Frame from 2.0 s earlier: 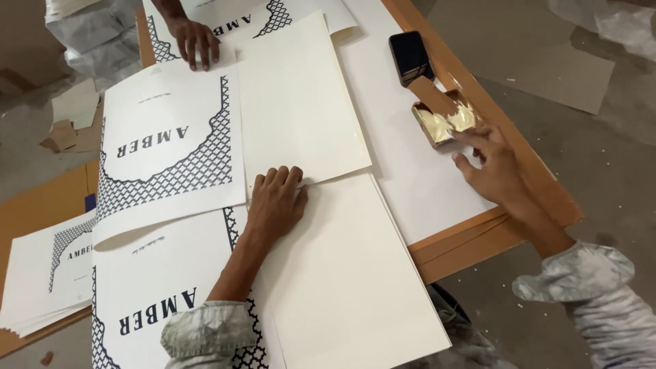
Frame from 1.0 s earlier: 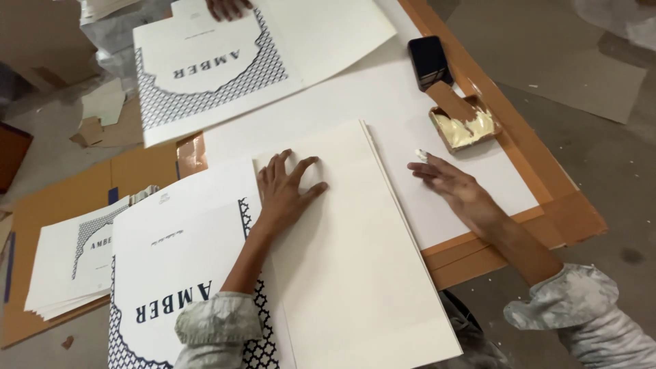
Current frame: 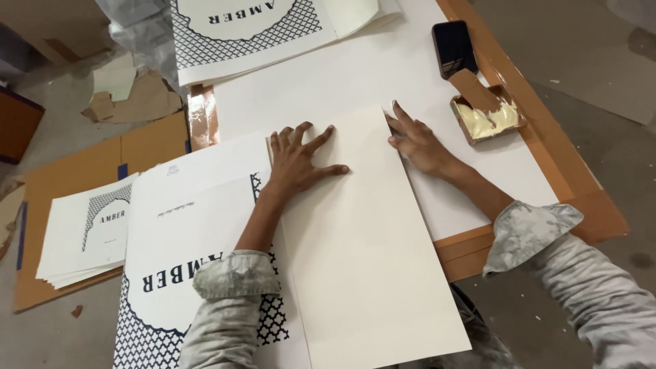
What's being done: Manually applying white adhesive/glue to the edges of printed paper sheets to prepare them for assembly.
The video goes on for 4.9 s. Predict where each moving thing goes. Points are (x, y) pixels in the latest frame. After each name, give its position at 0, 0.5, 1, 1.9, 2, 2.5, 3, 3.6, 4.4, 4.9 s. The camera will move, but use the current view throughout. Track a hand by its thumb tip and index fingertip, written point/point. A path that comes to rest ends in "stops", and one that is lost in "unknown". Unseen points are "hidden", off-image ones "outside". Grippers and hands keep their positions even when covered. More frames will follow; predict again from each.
right hand: (390, 137)/(398, 99) (405, 134)/(380, 106) (412, 141)/(385, 117) (427, 194)/(405, 173) (432, 204)/(408, 182) (454, 257)/(426, 233) (481, 307)/(443, 280) (489, 345)/(458, 324) (437, 198)/(404, 185) (460, 226)/(414, 219)

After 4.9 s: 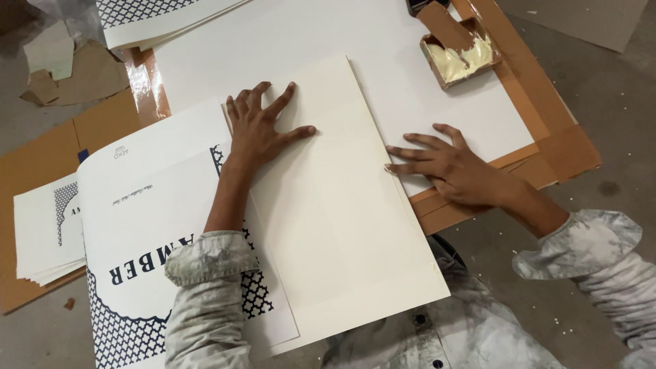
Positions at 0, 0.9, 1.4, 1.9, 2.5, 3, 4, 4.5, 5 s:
right hand: (437, 171)/(387, 170) (477, 267)/(428, 256) (510, 296)/(461, 289) (373, 84)/(346, 59) (378, 90)/(348, 73) (375, 83)/(348, 69) (432, 194)/(387, 192) (478, 290)/(451, 300) (371, 83)/(341, 56)

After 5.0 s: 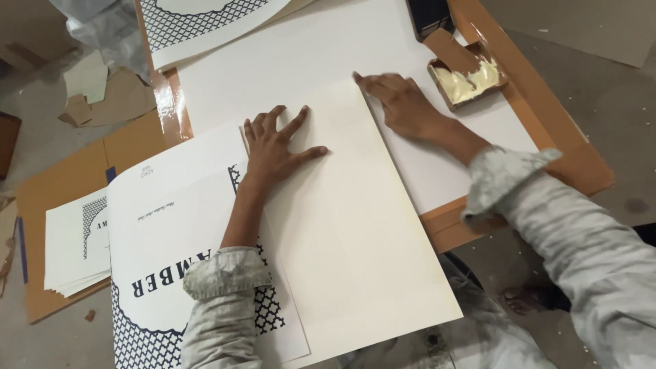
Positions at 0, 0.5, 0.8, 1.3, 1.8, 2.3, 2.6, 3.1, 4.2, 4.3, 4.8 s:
white AMBER printed paper sheet: (275, 234) (275, 234) (275, 234) (272, 234) (268, 232) (268, 230) (272, 227) (270, 227) (252, 120) (249, 97) (272, 78)
left hand: (327, 155)/(306, 114) (327, 155)/(307, 113) (326, 153)/(305, 111) (324, 157)/(286, 105) (325, 157)/(279, 99) (323, 156)/(278, 100) (323, 155)/(278, 99) (322, 155)/(277, 98) outside outside (332, 83)/(302, 68)
right hand: (386, 104)/(357, 78) (416, 166)/(380, 156) (485, 275)/(430, 276) (444, 194)/(432, 166) (341, 108)/(358, 42) (376, 178)/(390, 112) (405, 232)/(420, 158) (441, 343)/(440, 251) (418, 218)/(445, 161) (426, 211)/(453, 153) (425, 213)/(454, 151)

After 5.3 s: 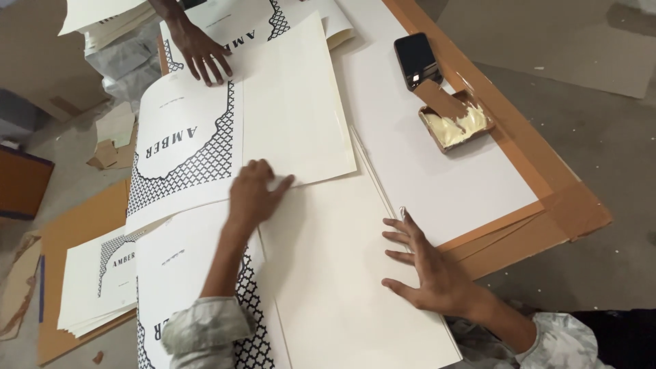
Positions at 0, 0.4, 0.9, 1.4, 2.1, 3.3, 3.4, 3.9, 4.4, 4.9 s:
white AMBER printed paper sheet: (242, 123) (241, 126) (217, 32) stops
white AMBER printed paper sheet: (282, 287) (282, 287) (282, 287) (282, 287) (282, 279) (269, 268) stops
left hand: (290, 178)/(268, 180) (262, 196)/(233, 195) (167, 194)/(158, 210) (143, 294)/(161, 293) (155, 292)/(159, 308) (299, 171)/(271, 146) (296, 169)/(270, 148) (299, 178)/(271, 150) (305, 175)/(273, 149) (304, 175)/(280, 149)
right hand: (384, 281)/(402, 206) (381, 279)/(398, 208) (373, 260)/(399, 201) (375, 259)/(401, 199) (381, 261)/(400, 193) (375, 266)/(389, 197) (374, 263)/(390, 197) (376, 263)/(384, 191) (377, 254)/(386, 188) (442, 150)/(451, 125)

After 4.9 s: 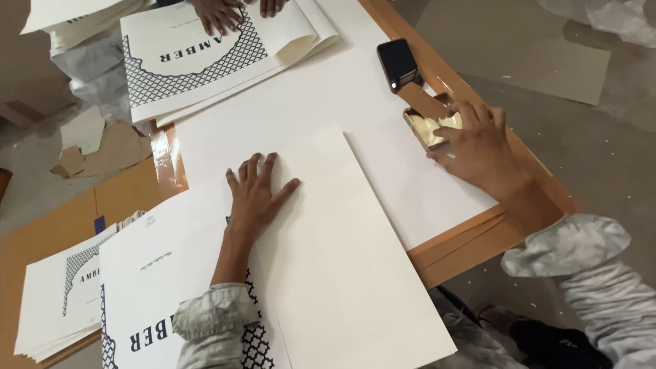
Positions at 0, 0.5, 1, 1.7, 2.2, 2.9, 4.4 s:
left hand: (298, 182)/(273, 156) (298, 181)/(273, 154) (296, 182)/(271, 154) (296, 182)/(270, 155) (303, 185)/(285, 151) stops
right hand: (432, 159)/(440, 134) (424, 165)/(436, 138) (423, 163)/(434, 136) (448, 163)/(447, 140) (352, 143)/(341, 121) (369, 160)/(349, 141) (463, 325)/(440, 308)

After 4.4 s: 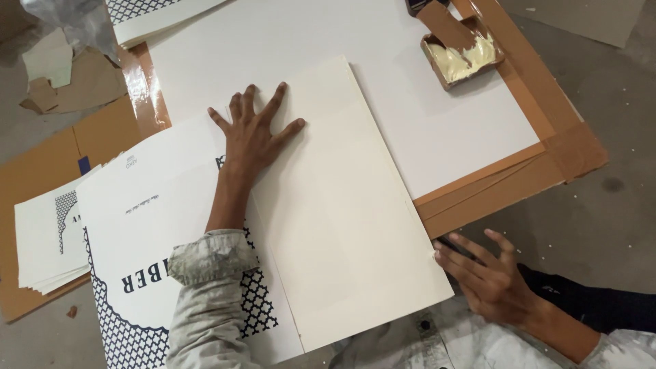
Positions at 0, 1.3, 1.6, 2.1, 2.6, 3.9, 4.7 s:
white AMBER printed paper sheet: (256, 220) (256, 220) (256, 220) (256, 220) (256, 220) (256, 220) (267, 212)
left hand: (303, 126)/(283, 89) (302, 128)/(282, 90) (302, 128)/(282, 90) (300, 127)/(279, 90) (301, 128)/(282, 91) (303, 129)/(284, 93) (262, 97)/(234, 83)
right hand: (462, 270)/(440, 254) (388, 126)/(355, 113) (460, 229)/(406, 228) (478, 273)/(455, 267) (373, 87)/(341, 63) (478, 290)/(452, 288) (435, 204)/(434, 162)

